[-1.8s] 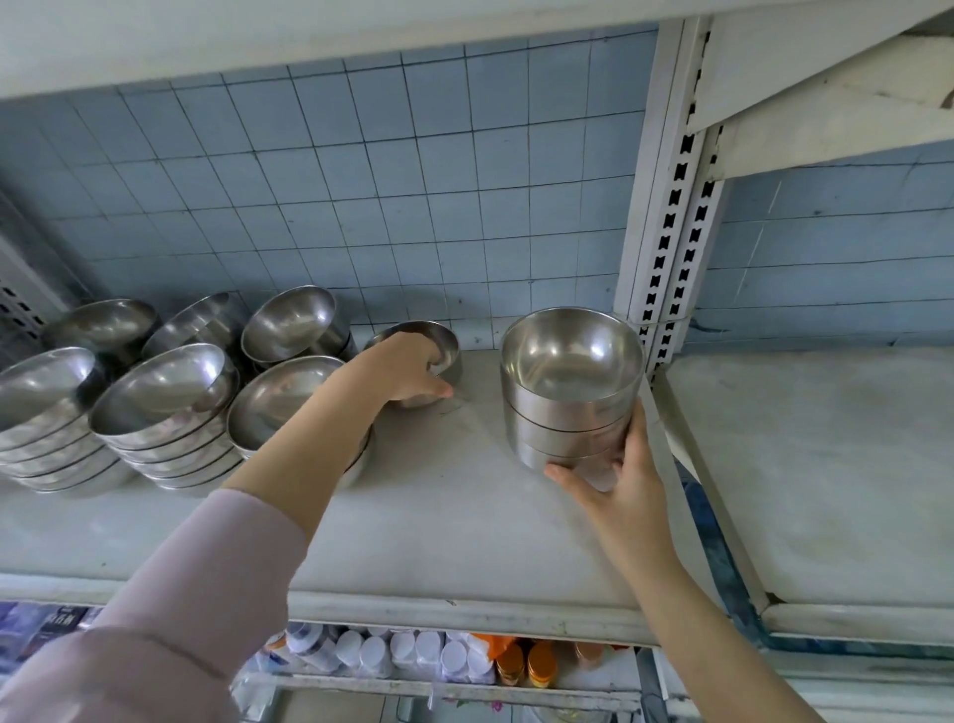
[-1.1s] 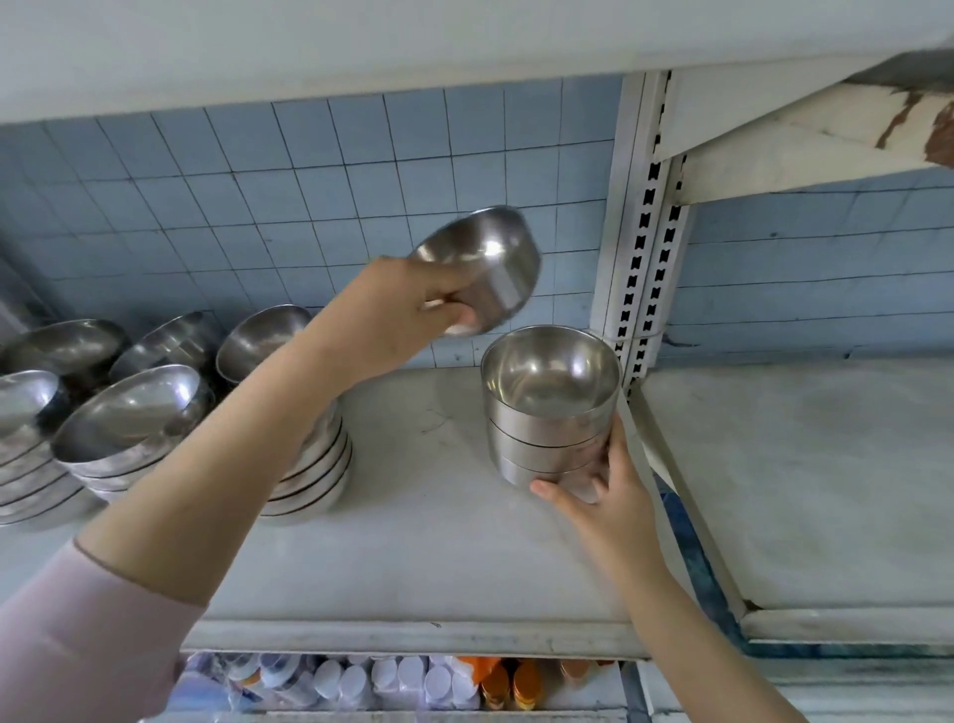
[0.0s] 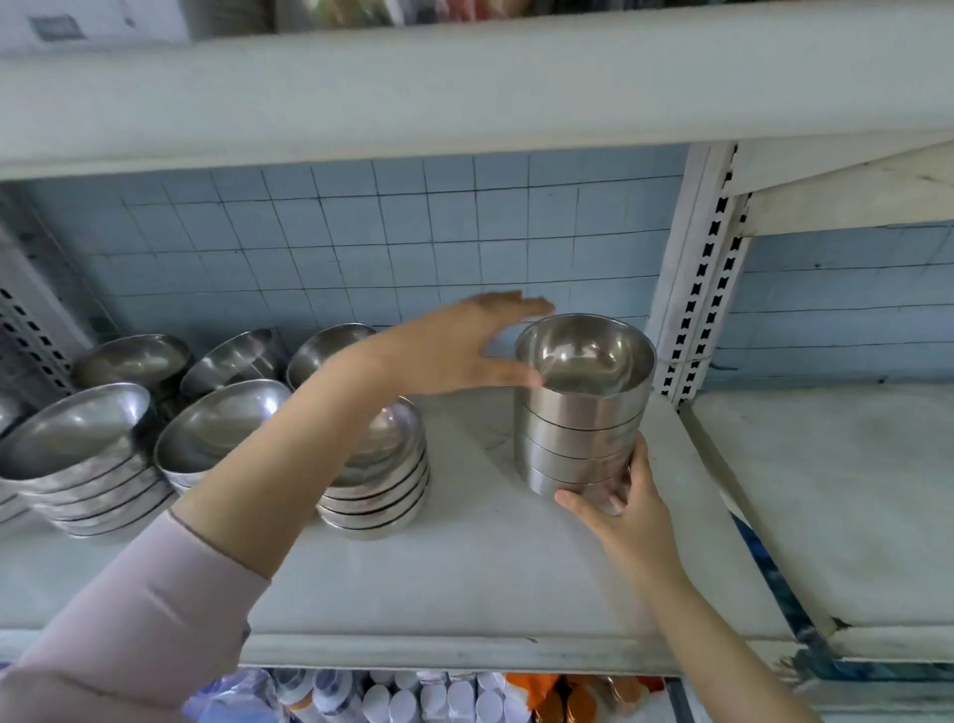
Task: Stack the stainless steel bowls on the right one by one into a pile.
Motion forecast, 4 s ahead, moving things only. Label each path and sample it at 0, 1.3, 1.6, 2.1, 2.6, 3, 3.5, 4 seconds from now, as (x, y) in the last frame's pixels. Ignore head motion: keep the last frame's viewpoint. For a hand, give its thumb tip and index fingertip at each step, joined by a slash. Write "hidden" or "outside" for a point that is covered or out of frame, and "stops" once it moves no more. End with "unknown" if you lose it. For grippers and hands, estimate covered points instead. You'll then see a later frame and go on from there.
stack of three steel bowls: (575, 450) (532, 441) (530, 441) (527, 450) (530, 453) (571, 428) (592, 396) (592, 377)
stainless steel bowl: (584, 370) (584, 370) (584, 370) (584, 370) (584, 370) (578, 379) (599, 342) (602, 332)
stainless steel bowl: (328, 353) (374, 341) (423, 298) (504, 288) (543, 330) (586, 316) (607, 287) (606, 283)
left hand: (540, 378)/(558, 304) (367, 343)/(369, 350) (407, 312)/(429, 315) (475, 324)/(503, 313) (496, 356)/(525, 356) (543, 318)/(569, 325) (560, 290)/(571, 303) (540, 293)/(573, 267)
right hand: (554, 498)/(613, 423) (487, 484)/(561, 420) (489, 486)/(563, 417) (516, 497)/(558, 422) (526, 498)/(560, 421) (567, 465)/(602, 397) (591, 430)/(623, 369) (616, 386)/(647, 353)

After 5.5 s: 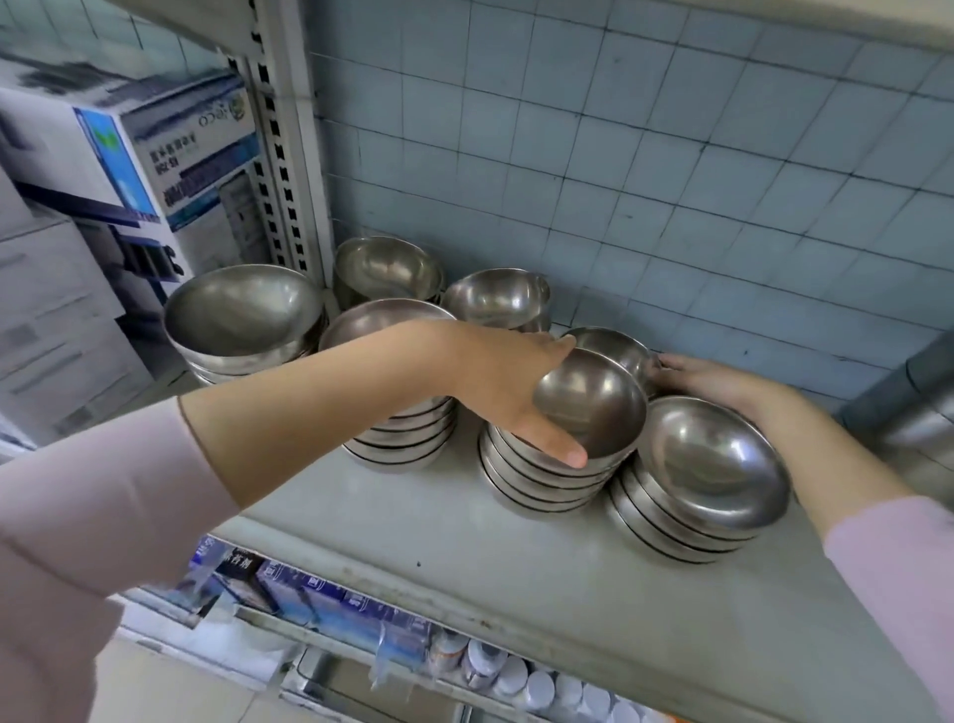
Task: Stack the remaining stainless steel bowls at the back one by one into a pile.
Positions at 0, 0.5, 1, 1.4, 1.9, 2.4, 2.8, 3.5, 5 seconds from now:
stainless steel bowl: (611, 362) (695, 355) (885, 481) (899, 560) (896, 609) stops
stainless steel bowl: (496, 300) (496, 300) (496, 300) (496, 300) (496, 300) (496, 300) (498, 307) (502, 309) (935, 522)
stainless steel bowl: (386, 271) (386, 271) (386, 271) (386, 271) (386, 271) (386, 271) (392, 277) (397, 278) (863, 419)
left hand: (579, 462)/(569, 336) (591, 447)/(580, 323) (808, 451)/(749, 355) (825, 555)/(772, 427) (800, 491)/(747, 369) (444, 283)/(423, 216) (431, 292)/(395, 234) (433, 308)/(409, 268) outside/(872, 361)
right hand: (640, 374)/(630, 367) (751, 357)/(740, 359) outside/(949, 484) outside outside (588, 279)/(586, 274) (523, 283)/(555, 282) (535, 313)/(551, 303) outside

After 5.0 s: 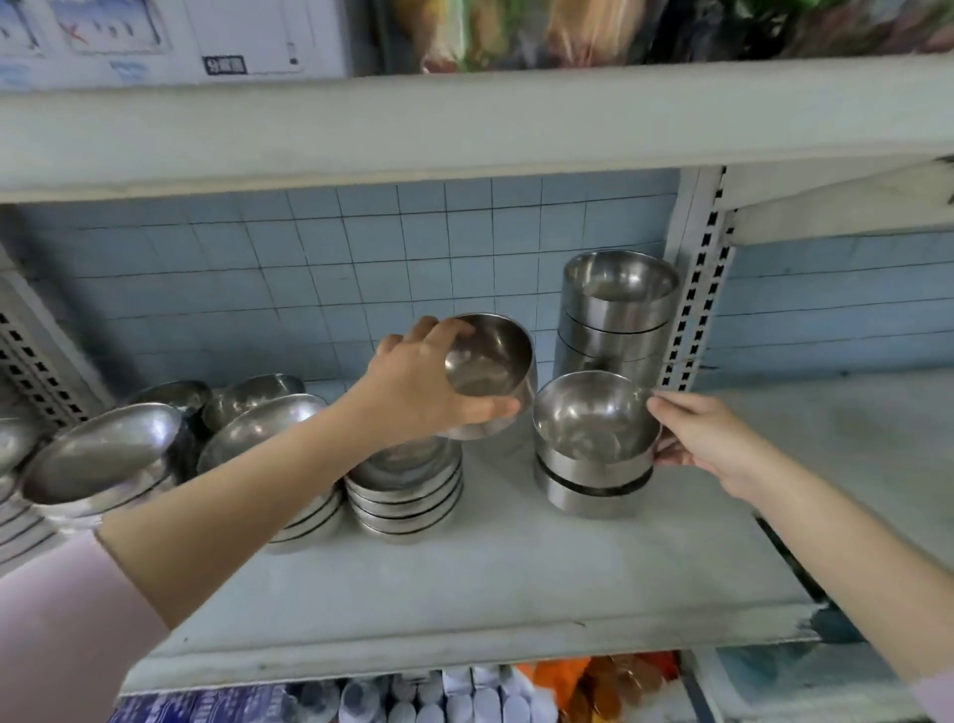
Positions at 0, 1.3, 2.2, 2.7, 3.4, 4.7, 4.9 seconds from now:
stainless steel bowl: (596, 426) (607, 490) (616, 493) stops
stainless steel bowl: (471, 374) (614, 410) (618, 441) (627, 433) (622, 456) stops
stainless steel bowl: (253, 400) (253, 400) (253, 400) (253, 400) (253, 400) (246, 394) (257, 358)
left hand: (517, 403)/(472, 332) (656, 455)/(617, 365) (620, 511)/(539, 397) (623, 512)/(572, 443) (58, 469)/(63, 378) (65, 495)/(139, 392) (84, 390)/(121, 340)
right hand: (648, 404)/(637, 393) (611, 533)/(644, 439) (689, 473)/(695, 405) (693, 474)/(678, 406) (247, 363)/(281, 326) (275, 380)/(281, 379) (290, 342)/(298, 346)

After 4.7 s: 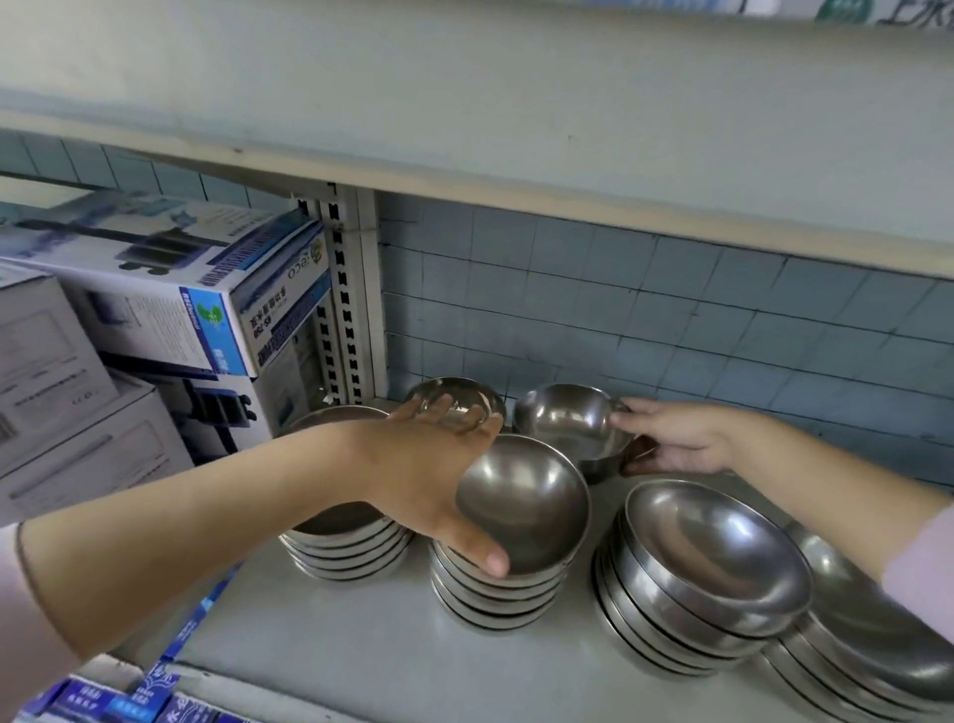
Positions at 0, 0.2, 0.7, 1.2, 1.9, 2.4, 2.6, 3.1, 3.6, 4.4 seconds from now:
stainless steel bowl: (572, 429) (615, 398) (674, 398) (695, 401) outside outside outside outside stops
stainless steel bowl: (455, 408) (455, 408) (449, 412) (448, 408) (733, 406) outside outside outside outside outside
left hand: (503, 562)/(501, 412) (522, 425)/(477, 340) (526, 427)/(461, 398) (515, 433)/(463, 408) (910, 441)/(763, 386) outside outside outside outside outside
right hand: (608, 422)/(594, 415) (656, 389)/(641, 387) (718, 393)/(720, 384) (752, 387)/(751, 397) outside outside outside outside outside outside

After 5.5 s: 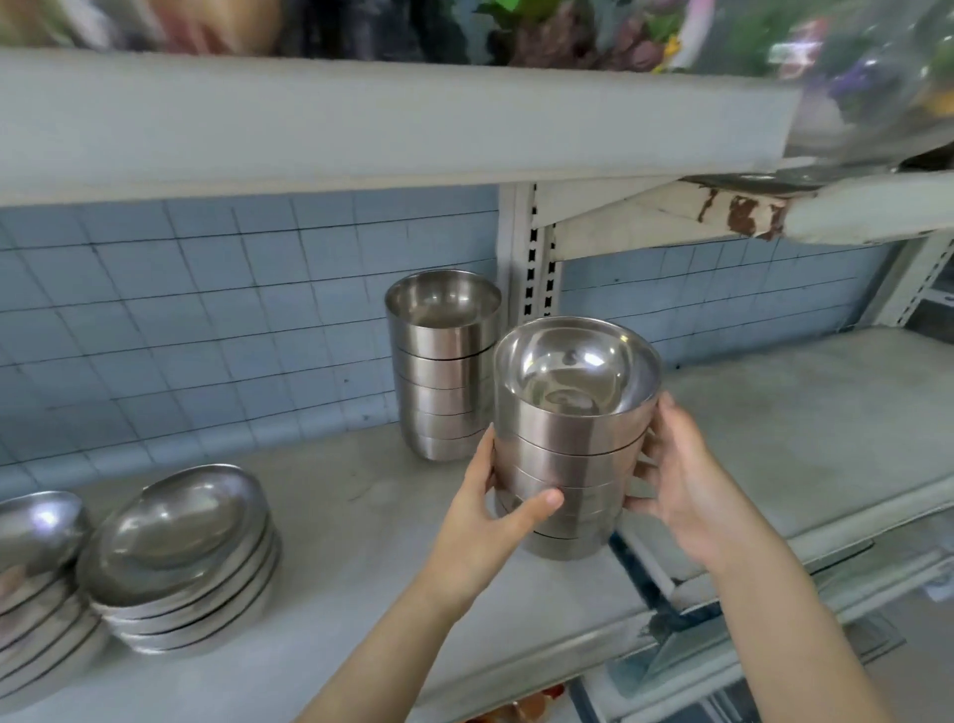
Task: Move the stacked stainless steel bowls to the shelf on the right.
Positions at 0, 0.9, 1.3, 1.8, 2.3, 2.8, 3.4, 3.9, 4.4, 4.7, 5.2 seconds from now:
stack of three steel bowls: (444, 422) (444, 422) (444, 422) (444, 422) (444, 422) (444, 422) (445, 420) (465, 451) (555, 503) (712, 473) (848, 438)
stainless steel bowl: (444, 368) (444, 368) (444, 368) (444, 368) (444, 368) (444, 368) (436, 367) (459, 394) (557, 442) (716, 412) (853, 386)
stainless steel bowl: (444, 313) (444, 313) (444, 313) (444, 313) (444, 313) (444, 313) (426, 315) (453, 336) (551, 369) (709, 346) (834, 330)
stainless steel bowl: (563, 540) (695, 481) (651, 429) (623, 410) (623, 408) (627, 402) stops
stainless steel bowl: (566, 516) (702, 457) (656, 404) (626, 387) (627, 385) stops
stainless steel bowl: (569, 493) (714, 433) (663, 378) (631, 362) stops
stainless steel bowl: (572, 462) (714, 408) (661, 349) (628, 334) (628, 334) (636, 330) stops
stainless steel bowl: (577, 385) (684, 349) (639, 306) (609, 295) (606, 294) (654, 291) (637, 291) stops
left hand: (564, 494)/(514, 420) (717, 480)/(655, 412) (672, 426)/(619, 381) (638, 408)/(596, 381) (631, 418)/(581, 380) (497, 428)/(449, 393) (472, 431)/(396, 388) (492, 469)/(430, 415) (575, 528)/(501, 442) (745, 492)/(656, 422) (873, 456)/(761, 403)
right hand: (651, 397)/(601, 401) (764, 450)/(738, 382) (694, 400)/(683, 348) (658, 382)/(651, 337) (668, 377)/(655, 348) (679, 332)/(704, 295) (652, 310)/(666, 291) (554, 401)/(562, 364) (604, 454)/(592, 409) (788, 418)/(745, 388) (932, 337)/(901, 289)

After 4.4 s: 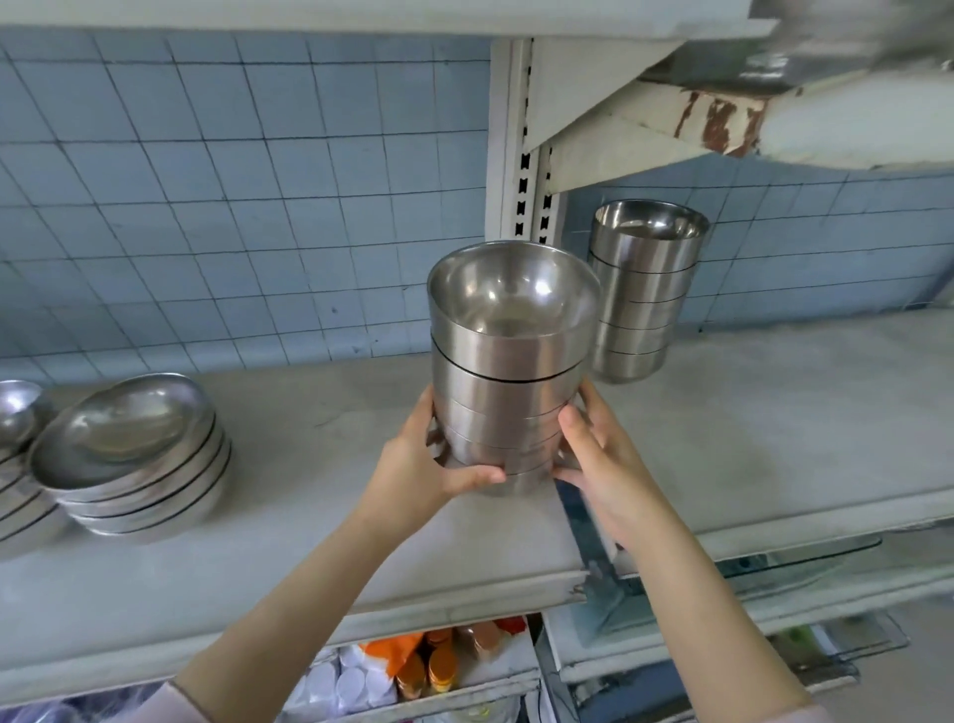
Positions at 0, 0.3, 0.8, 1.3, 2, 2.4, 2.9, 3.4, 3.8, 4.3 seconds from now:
stack of three steel bowls: (504, 452) (693, 442) (876, 423) (853, 402) (764, 344) (751, 327) (749, 324) (751, 323) (751, 323) hidden
stainless steel bowl: (510, 389) (697, 377) (875, 365) (854, 341) (773, 284) (759, 273) (758, 271) (758, 268) (758, 268) hidden
stainless steel bowl: (514, 310) (704, 301) (871, 297) (846, 279) (768, 237) (750, 229) (745, 226) (746, 222) (746, 222) hidden
left hand: (508, 478)/(457, 384) (711, 466)/(635, 381) (884, 447)/(768, 375) (878, 417)/(764, 350) (787, 356)/(705, 320) (761, 342)/(686, 308) (759, 337)/(677, 305) (738, 419)/(714, 388) (412, 636)/(385, 562) outside
right hand: (551, 406)/(561, 360) (775, 391)/(742, 354) outside outside/(918, 250) (829, 317)/(818, 288) (836, 266)/(822, 239) (818, 246)/(816, 215) (823, 359)/(809, 340) (604, 534)/(589, 451) (123, 644)/(117, 523)

